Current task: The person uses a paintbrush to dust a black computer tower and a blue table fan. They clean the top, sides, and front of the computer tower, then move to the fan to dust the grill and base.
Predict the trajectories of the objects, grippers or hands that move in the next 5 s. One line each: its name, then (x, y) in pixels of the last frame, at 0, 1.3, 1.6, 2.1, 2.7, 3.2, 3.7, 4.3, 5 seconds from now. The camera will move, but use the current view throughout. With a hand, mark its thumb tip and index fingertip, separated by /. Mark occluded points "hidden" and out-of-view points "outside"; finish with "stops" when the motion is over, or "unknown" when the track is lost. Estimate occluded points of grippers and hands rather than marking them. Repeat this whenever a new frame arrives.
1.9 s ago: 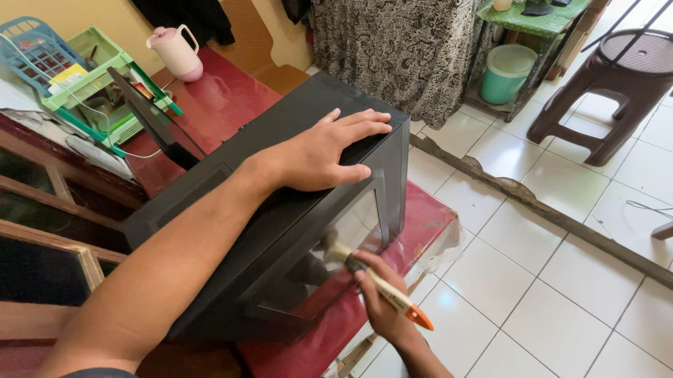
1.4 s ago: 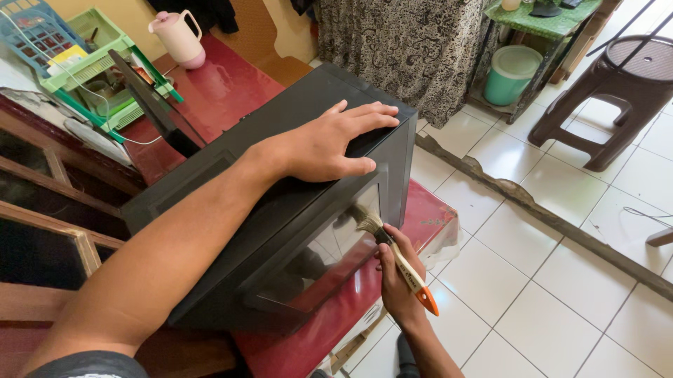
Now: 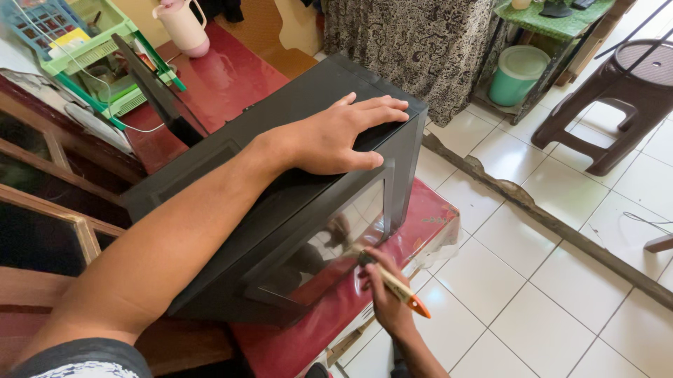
paintbrush with orange-tipped handle: (389, 280) (390, 275) (371, 291) (364, 297) (332, 317) (340, 303) (362, 288) (348, 293) (385, 268)
right hand: (371, 265)/(368, 247) (380, 270)/(376, 257) (353, 281)/(346, 273) (342, 287)/(335, 280) (310, 303)/(306, 290) (316, 292)/(310, 274) (337, 273)/(330, 255) (327, 278)/(320, 260) (366, 251)/(356, 237)

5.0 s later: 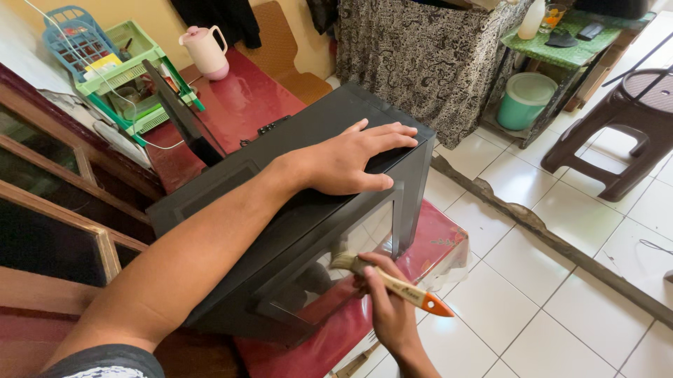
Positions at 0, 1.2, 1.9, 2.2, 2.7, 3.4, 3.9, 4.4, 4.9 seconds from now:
paintbrush with orange-tipped handle: (391, 283) (446, 231) (467, 216) (466, 218) (470, 226) (434, 266) (421, 275) (388, 295) (415, 272)
right hand: (372, 266)/(362, 252) (426, 213)/(424, 195) (443, 194)/(436, 176) (449, 197)/(442, 187) (451, 210)/(442, 197) (419, 249)/(413, 238) (401, 258)/(391, 245) (366, 270)/(363, 252) (388, 254)/(389, 233)

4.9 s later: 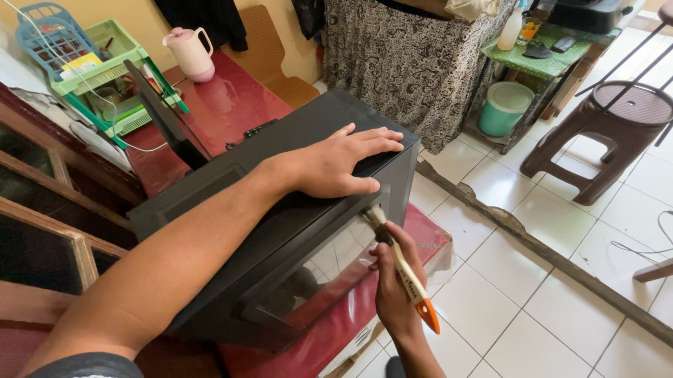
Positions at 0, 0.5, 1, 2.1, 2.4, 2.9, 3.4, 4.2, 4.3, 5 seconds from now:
paintbrush with orange-tipped handle: (403, 268) (405, 265) (409, 267) (411, 268) (393, 280) (406, 274) (408, 274) (425, 263) (421, 268) (577, 307)
left hand: (374, 189)/(398, 147) (376, 190)/(400, 148) (374, 190)/(400, 147) (375, 193)/(400, 150) (374, 192)/(400, 149) (375, 192)/(401, 149) (376, 193)/(403, 151) (380, 195)/(407, 151) (379, 193)/(406, 148) (434, 181)/(451, 149)
right hand: (377, 250)/(378, 230) (386, 250)/(387, 230) (389, 248)/(392, 228) (389, 248)/(391, 228) (370, 262)/(366, 242) (382, 252)/(383, 232) (383, 251)/(381, 232) (407, 246)/(401, 231) (405, 252)/(396, 241) (564, 281)/(546, 262)

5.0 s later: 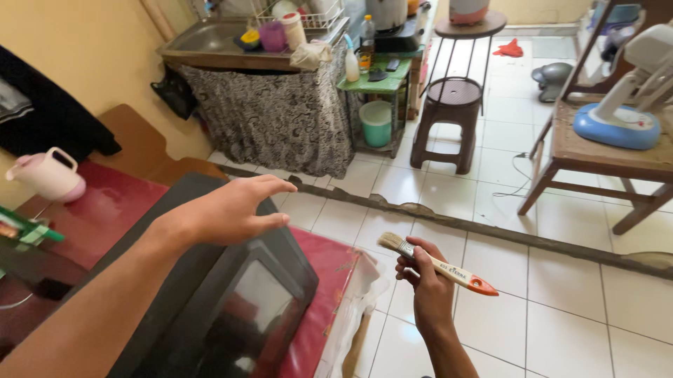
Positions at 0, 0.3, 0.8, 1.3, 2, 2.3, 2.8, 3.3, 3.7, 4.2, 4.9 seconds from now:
paintbrush with orange-tipped handle: (437, 265) (539, 271) outside (672, 223) outside outside outside outside outside outside outside
blue and white table fan: (629, 94) (629, 94) (629, 94) (629, 94) (629, 94) (629, 94) outside outside outside stops
left hand: (285, 222)/(293, 190) (386, 202)/(395, 176) (539, 190)/(537, 174) (573, 167)/(569, 162) (625, 111)/(607, 110) (647, 87)/(624, 80) (665, 72)/(639, 58) (654, 60)/(638, 55) (654, 55)/(638, 52) (649, 57)/(633, 54) (650, 58)/(635, 55)
right hand: (421, 250)/(407, 241) (521, 249)/(504, 238) outside/(661, 232) (671, 212)/(649, 208) outside outside outside outside outside outside outside

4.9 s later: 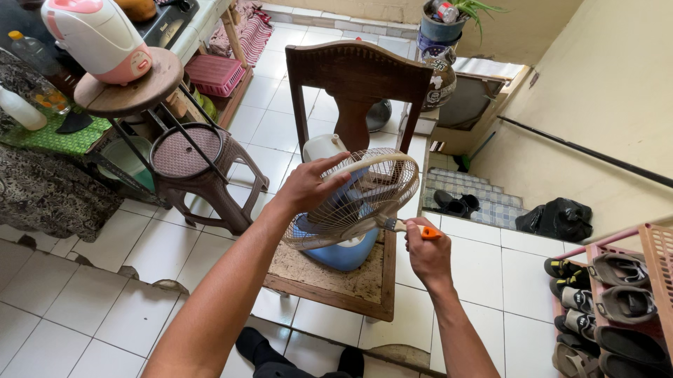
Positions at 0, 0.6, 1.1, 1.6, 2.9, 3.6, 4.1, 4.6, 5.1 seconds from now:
paintbrush with orange-tipped handle: (405, 226) (405, 227) (395, 229) (386, 238) (347, 272) (370, 258) (390, 239) (396, 240) (408, 238)
right hand: (414, 220)/(405, 222) (411, 222)/(400, 222) (397, 227)/(390, 228) (389, 239)/(380, 232) (346, 262)/(343, 253) (371, 254)/(365, 250) (399, 241)/(387, 234) (408, 242)/(397, 231) (410, 242)/(402, 232)

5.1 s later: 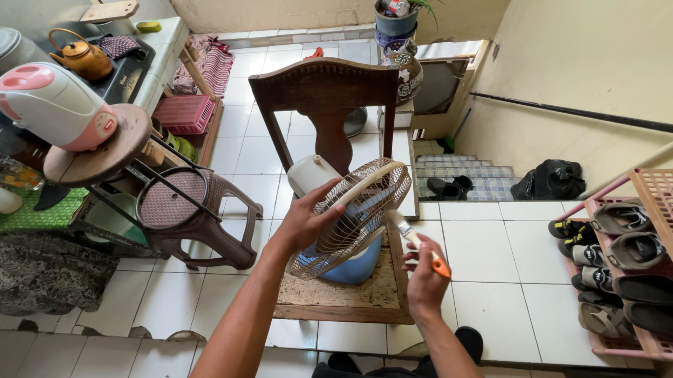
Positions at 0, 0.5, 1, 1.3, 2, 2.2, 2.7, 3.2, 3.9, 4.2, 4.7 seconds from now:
paintbrush with orange-tipped handle: (417, 243) (395, 269) (389, 273) (369, 281) (399, 259) (397, 229) (404, 211) (384, 233) (407, 239) (428, 243) (446, 254)
left hand: (345, 209)/(339, 180) (345, 209)/(340, 179) (342, 208)/(337, 180) (344, 207)/(338, 179) (344, 210)/(339, 181) (344, 210)/(339, 182) (327, 197)/(337, 182) (329, 197)/(337, 181) (325, 191)/(320, 182) (338, 166)/(285, 166) (337, 176)/(285, 162)
right hand: (420, 246)/(410, 237) (404, 263)/(390, 259) (395, 269)/(384, 266) (375, 278)/(364, 276) (407, 253)/(393, 248) (407, 233)/(391, 224) (406, 213)/(395, 205) (392, 232)/(381, 225) (415, 237)/(405, 226) (437, 242)/(424, 234) (454, 253)/(442, 245)

